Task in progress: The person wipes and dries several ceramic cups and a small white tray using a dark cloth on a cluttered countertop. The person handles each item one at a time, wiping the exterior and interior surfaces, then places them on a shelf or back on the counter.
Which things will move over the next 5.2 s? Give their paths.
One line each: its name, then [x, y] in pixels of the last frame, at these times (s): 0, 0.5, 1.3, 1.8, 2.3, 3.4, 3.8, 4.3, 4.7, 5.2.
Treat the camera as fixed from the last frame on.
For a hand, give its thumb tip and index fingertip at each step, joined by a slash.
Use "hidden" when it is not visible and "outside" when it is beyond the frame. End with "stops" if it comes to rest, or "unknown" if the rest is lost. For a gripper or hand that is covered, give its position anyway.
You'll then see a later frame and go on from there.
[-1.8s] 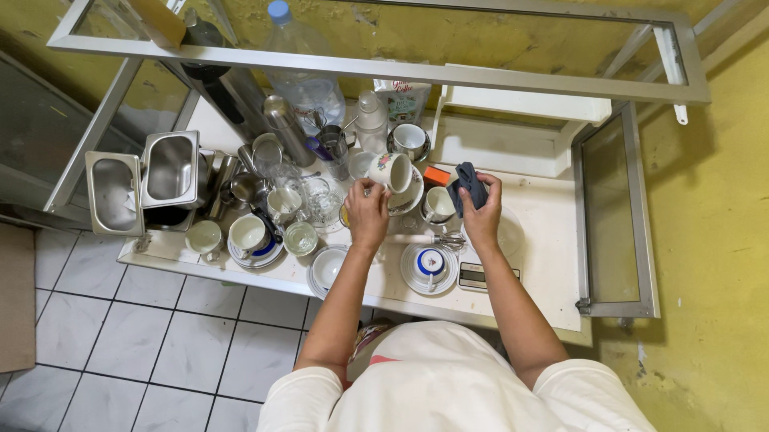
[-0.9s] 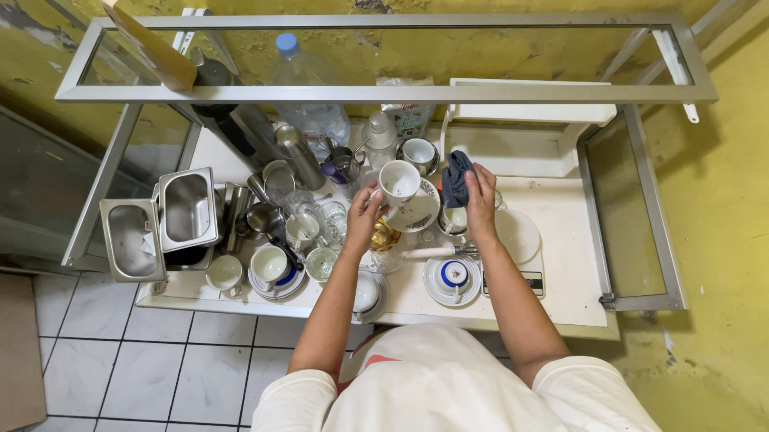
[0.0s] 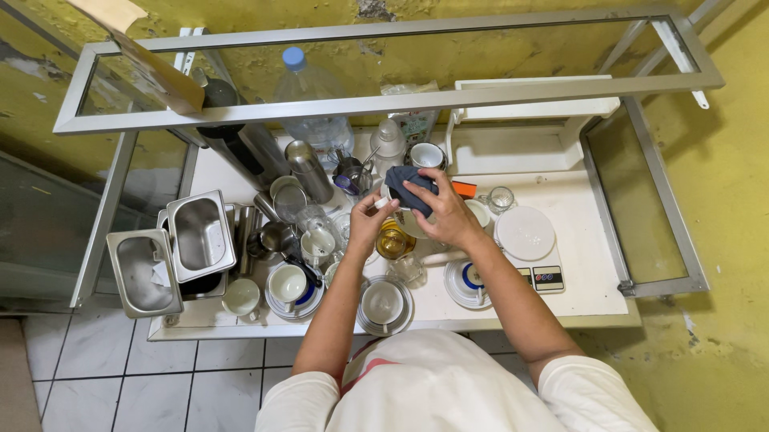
white floral ceramic cup: [398, 193] [398, 185] [402, 172] [402, 177] [401, 176] [394, 176] [382, 169] [400, 180] [411, 181] [406, 181]
dark blue-grey cloth: [411, 187] [412, 183] [419, 173] [419, 181] hidden [412, 178] [437, 190] [421, 184] [431, 176] [438, 154]
left hand: [394, 204]/[387, 211] [400, 205]/[395, 207] [412, 200]/[400, 194] [411, 205]/[397, 200] [404, 206]/[392, 201] [403, 205]/[392, 199] [381, 185]/[378, 195] [390, 188]/[400, 188] [405, 195]/[406, 200] [412, 202]/[401, 204]
right hand: [416, 212]/[407, 185] [427, 203]/[407, 189] [431, 198]/[407, 192] [415, 200]/[409, 189] [413, 197]/[401, 193] [411, 202]/[401, 191] [438, 195]/[435, 183] [421, 201]/[420, 180] [439, 174]/[434, 157] [449, 150]/[441, 137]

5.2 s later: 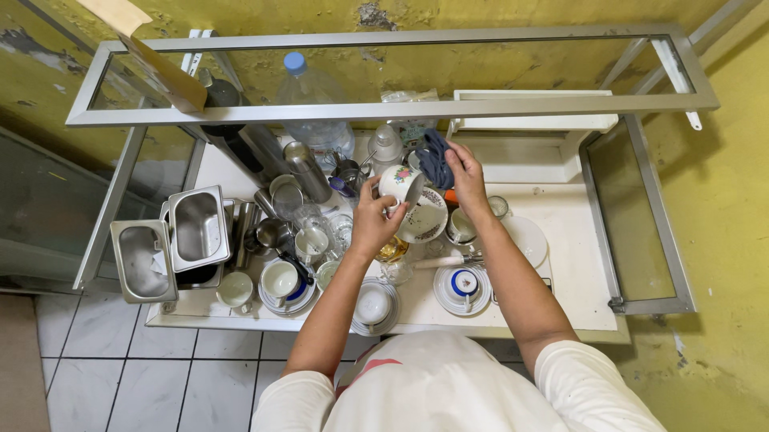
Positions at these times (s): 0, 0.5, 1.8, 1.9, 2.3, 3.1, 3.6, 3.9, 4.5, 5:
dark blue-grey cloth: [436, 160] [417, 171] [432, 183] [426, 175] [421, 174] [413, 173] [409, 175] [408, 176] [418, 174] [410, 176]
left hand: [406, 206]/[396, 207] [404, 203]/[393, 202] [402, 212]/[392, 212] [402, 211]/[392, 211] [403, 208]/[391, 208] [401, 208]/[390, 208] [399, 207]/[387, 207] [407, 209]/[394, 207] [417, 211]/[401, 211] [406, 187]/[407, 193]
right hand: [446, 156]/[439, 142] [437, 198]/[414, 156] [435, 188]/[432, 172] [429, 188]/[427, 168] [427, 194]/[406, 168] [425, 197]/[409, 159] [418, 199]/[404, 164] [416, 191]/[400, 165] [407, 179]/[411, 160] [412, 190]/[410, 169]

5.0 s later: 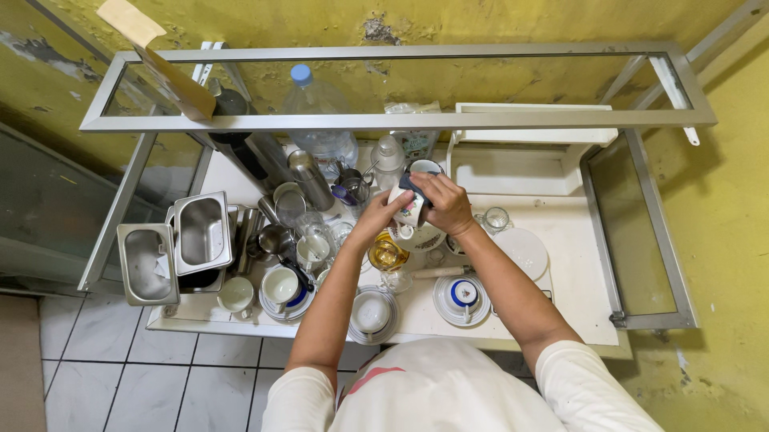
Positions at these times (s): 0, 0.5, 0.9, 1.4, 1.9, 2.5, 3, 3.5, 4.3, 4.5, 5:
white floral ceramic cup: [407, 205] [414, 198] [414, 202] [419, 197] [412, 197] [416, 206] [408, 199] [393, 190] [409, 201] [405, 198] [403, 204]
dark blue-grey cloth: [413, 185] [425, 179] [423, 184] [427, 178] [439, 174] [438, 183] [438, 190] [437, 182] [419, 187] [410, 202] [420, 195]
left hand: [409, 196]/[410, 201] [422, 221]/[406, 177] [409, 192]/[407, 179] [426, 216]/[412, 173] [419, 219]/[404, 178] [416, 229]/[406, 179] [422, 205]/[401, 188] [417, 201]/[379, 177] [418, 216]/[399, 179] [415, 215]/[396, 176] [410, 223]/[395, 181]
right hand: [415, 198]/[413, 177] [415, 198]/[419, 173] [416, 196]/[420, 176] [418, 194]/[423, 170] [431, 182]/[432, 165] [426, 184]/[424, 173] [428, 185]/[436, 174] [440, 189]/[448, 174] [431, 200]/[420, 179] [427, 212]/[414, 194] [429, 207]/[419, 189]

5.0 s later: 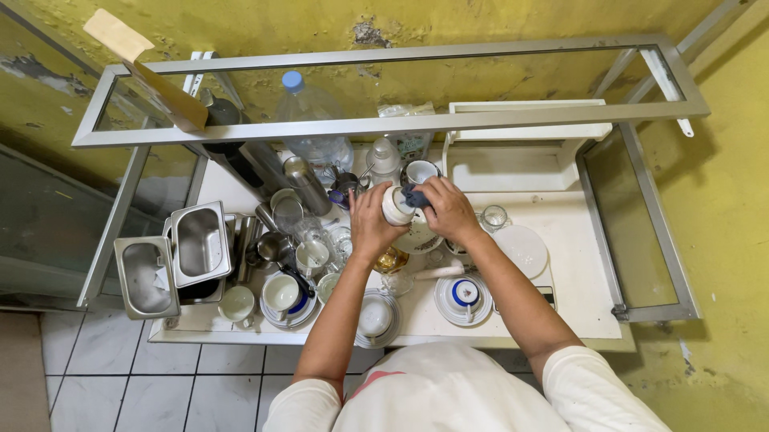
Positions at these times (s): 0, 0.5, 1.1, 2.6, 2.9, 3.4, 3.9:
dark blue-grey cloth: [416, 196] [430, 188] [415, 206] [413, 208] [418, 213] [421, 195] [436, 198]
left hand: [407, 225]/[390, 183] [413, 220]/[378, 192] [401, 206]/[377, 190] [393, 194]/[401, 193] [401, 198]/[391, 187] [409, 214]/[395, 189] [384, 204]/[395, 198]
right hand: [425, 208]/[414, 190] [431, 196]/[431, 177] [420, 215]/[414, 194] [422, 221]/[408, 211] [423, 230]/[408, 221] [420, 199]/[419, 183] [438, 193]/[446, 174]

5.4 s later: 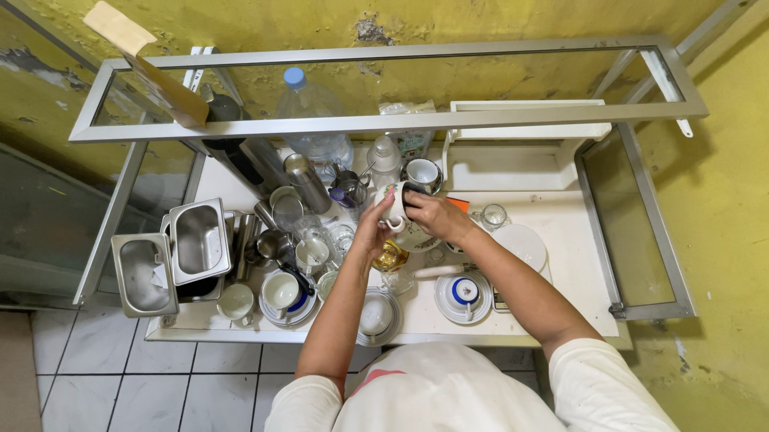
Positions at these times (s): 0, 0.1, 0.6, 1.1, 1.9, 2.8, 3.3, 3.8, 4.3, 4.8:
white floral ceramic cup: [394, 203] [392, 202] [405, 200] [403, 198] [403, 202] [400, 197] [392, 196] [406, 208] [402, 197] [431, 204]
dark blue-grey cloth: [412, 196] [410, 198] [429, 213] [433, 204] [410, 181] [420, 186] [415, 189] [417, 181] [428, 220] [469, 206]
left hand: [389, 195]/[395, 194] [392, 198]/[393, 190] [411, 216]/[395, 177] [414, 214]/[390, 177] [420, 220]/[393, 183] [416, 213]/[392, 177] [411, 213]/[383, 176] [421, 229]/[397, 183] [413, 209]/[395, 185] [443, 215]/[421, 193]
right hand: [416, 218]/[404, 212] [414, 218]/[400, 209] [417, 209]/[407, 196] [410, 203]/[410, 193] [408, 182]/[404, 173] [409, 205]/[409, 185] [403, 206]/[405, 185] [420, 182]/[413, 173] [423, 214]/[428, 203] [466, 213]/[473, 201]

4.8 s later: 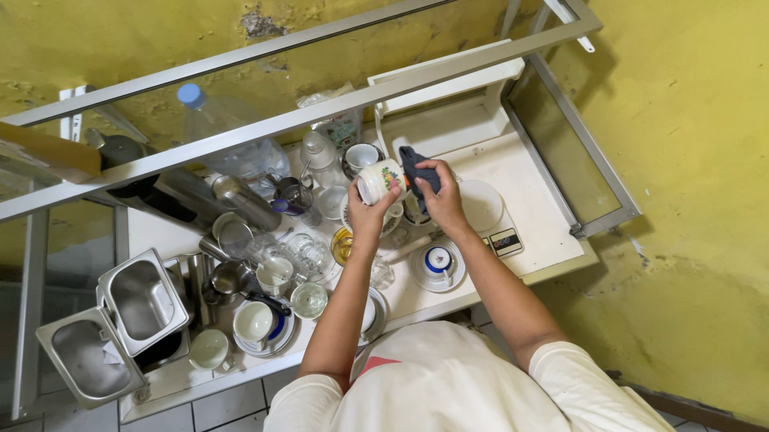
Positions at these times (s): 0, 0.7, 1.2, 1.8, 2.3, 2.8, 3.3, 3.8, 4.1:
white floral ceramic cup: [381, 182] [493, 176] [492, 170] [446, 149] [419, 136] [403, 134] stops
dark blue-grey cloth: [419, 173] [516, 175] [527, 192] stops
left hand: [395, 190]/[368, 174] [511, 183]/[478, 161] [509, 173]/[470, 161] [467, 148]/[425, 145] [419, 152]/[404, 143] [402, 161]/[390, 145] [401, 162]/[390, 148] [411, 174]/[394, 149] [412, 188]/[396, 158]
right hand: [417, 180]/[419, 167] [520, 193]/[513, 180] [516, 187]/[519, 182] [458, 179]/[461, 176] [427, 154]/[427, 157] [405, 150]/[407, 156] [402, 157]/[401, 163] [417, 152]/[412, 150] [422, 170]/[409, 157]

